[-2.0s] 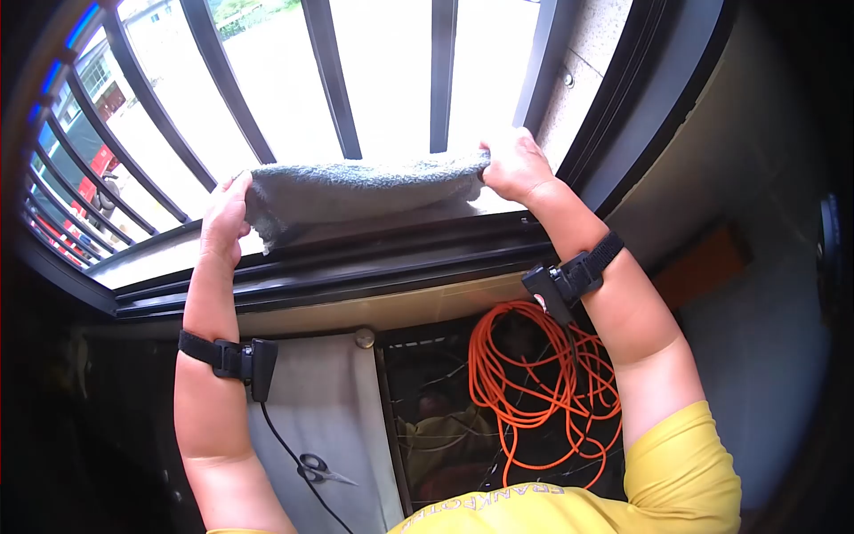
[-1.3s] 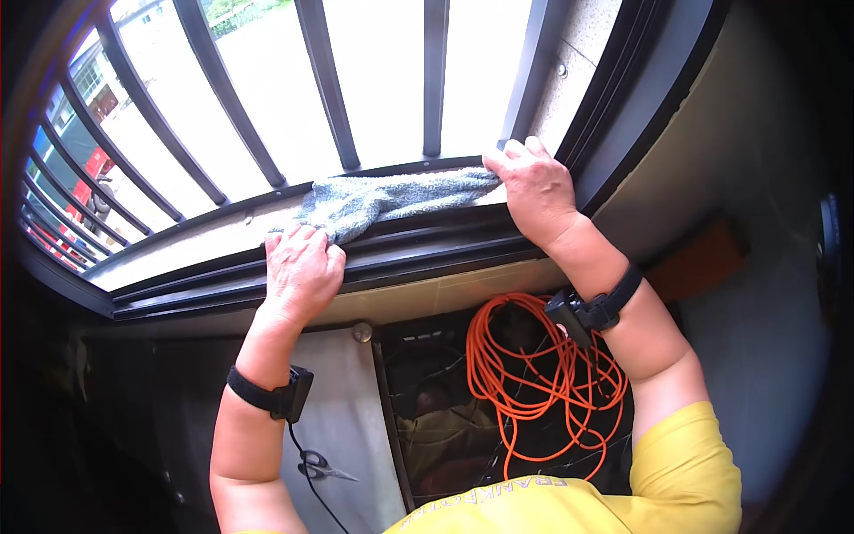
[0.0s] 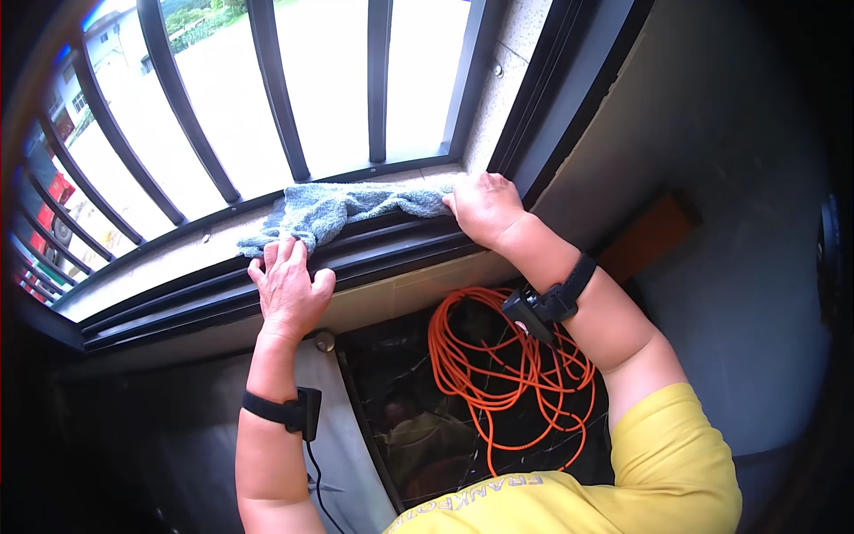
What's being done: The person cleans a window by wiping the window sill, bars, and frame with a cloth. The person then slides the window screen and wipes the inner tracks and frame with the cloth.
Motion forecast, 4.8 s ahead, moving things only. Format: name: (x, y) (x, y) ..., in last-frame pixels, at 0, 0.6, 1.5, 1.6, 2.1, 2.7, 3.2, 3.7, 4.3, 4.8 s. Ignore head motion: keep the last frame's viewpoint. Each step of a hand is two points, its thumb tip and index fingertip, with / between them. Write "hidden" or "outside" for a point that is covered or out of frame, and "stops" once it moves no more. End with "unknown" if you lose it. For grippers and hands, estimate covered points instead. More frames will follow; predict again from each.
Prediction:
blue-gray cloth: (340, 208) (328, 213) (314, 212) (314, 213) (318, 213) (313, 212) (313, 210) (321, 205) outside outside
left hand: (319, 275)/(300, 254) (321, 275)/(302, 255) (316, 276)/(306, 256) (315, 276)/(306, 253) (321, 276)/(307, 257) (326, 270)/(315, 259) (326, 240)/(319, 253) (313, 212)/(315, 229) unknown
right hand: (452, 202)/(463, 198) (446, 226)/(452, 216) (329, 232)/(336, 243) (331, 242)/(337, 252) (382, 234)/(377, 232) (324, 228)/(333, 235) (326, 231)/(335, 240) (334, 224)/(335, 231) outside (345, 460)/(353, 463)

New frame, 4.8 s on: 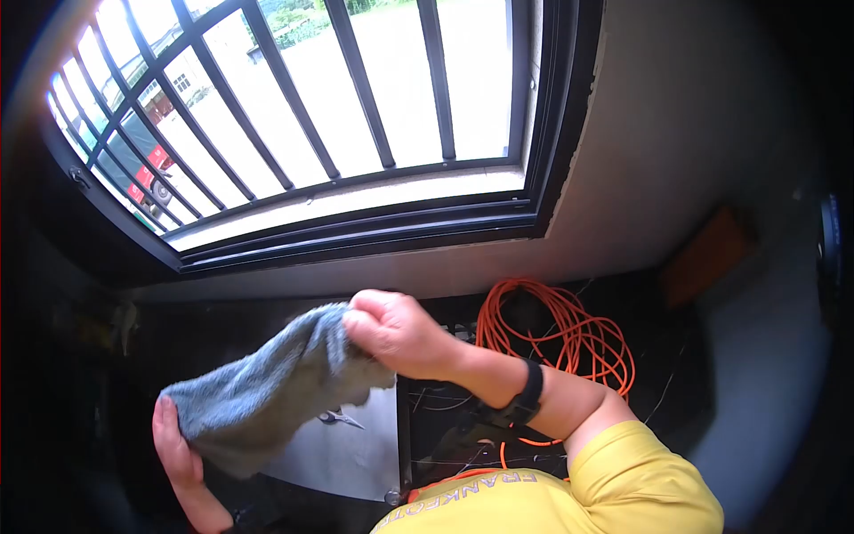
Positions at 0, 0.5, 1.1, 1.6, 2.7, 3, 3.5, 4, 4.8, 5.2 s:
blue-gray cloth: (274, 390) (428, 226) (413, 219) (374, 214) (365, 248) (410, 216) (411, 221) (405, 223) (379, 229) (350, 252)
left hand: (164, 396)/(178, 391) (352, 226)/(357, 208) (395, 232)/(377, 228) (358, 223)/(365, 231) (279, 270)/(287, 260) (353, 222)/(359, 215) (388, 219)/(383, 211) (380, 215)/(364, 219) (368, 231)/(365, 220) (355, 282)/(355, 249)
right hand: (346, 317)/(353, 334) (490, 212)/(500, 207) (410, 246)/(447, 228) (364, 240)/(375, 229) (457, 217)/(440, 210) (468, 197)/(463, 194) (458, 210)/(444, 203) (418, 216)/(457, 208) (385, 220)/(389, 219) (347, 256)/(334, 251)

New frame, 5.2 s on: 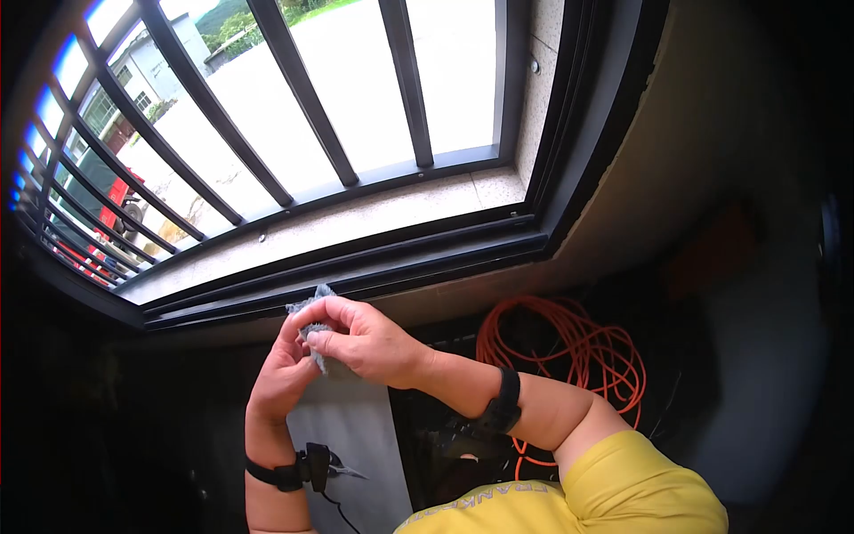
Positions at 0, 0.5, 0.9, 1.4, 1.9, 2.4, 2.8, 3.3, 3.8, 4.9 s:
blue-gray cloth: (315, 324) (306, 495) (430, 245) (457, 231) (293, 313) (203, 379) (276, 294) (417, 269) (458, 256) (296, 246)
left hand: (329, 359)/(322, 313) (279, 489)/(287, 490) (439, 265)/(440, 242) (511, 284)/(501, 236) (292, 329)/(289, 315) (186, 369)/(182, 342) (279, 304)/(274, 291) (484, 272)/(474, 246) (530, 255)/(532, 223) (283, 215)/(260, 206)
right hand: (310, 339)/(294, 332) (423, 446)/(407, 436) (560, 362)/(548, 354) (558, 356)/(548, 349) (586, 378)/(578, 370) (555, 364)/(546, 357) (552, 348)/(545, 342) (562, 361)/(554, 354) (585, 366)/(576, 358) (591, 354)/(583, 348)

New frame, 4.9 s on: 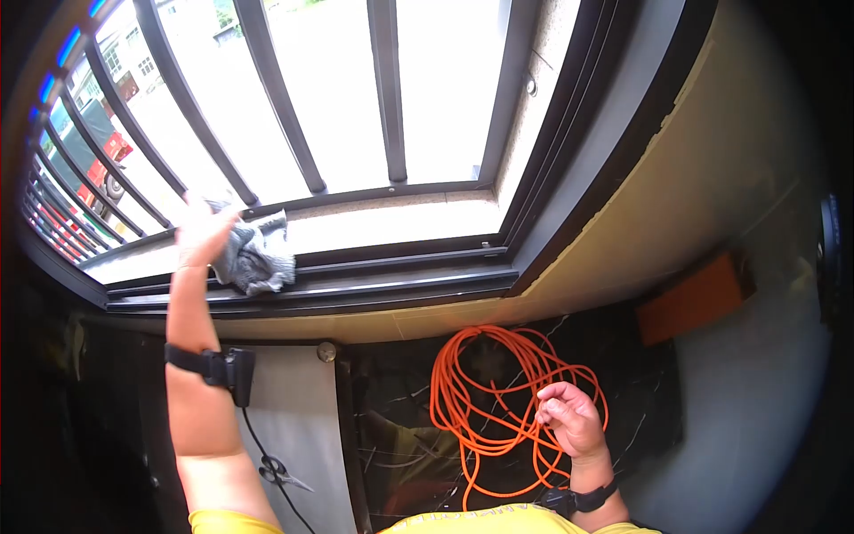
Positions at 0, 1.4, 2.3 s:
blue-gray cloth: (254, 251) (422, 202) (494, 201)
left hand: (243, 217)/(222, 204) (485, 210)/(483, 205) (497, 189)/(491, 194)
right hand: (550, 402)/(543, 395) (554, 397)/(548, 389) (526, 403)/(516, 387)

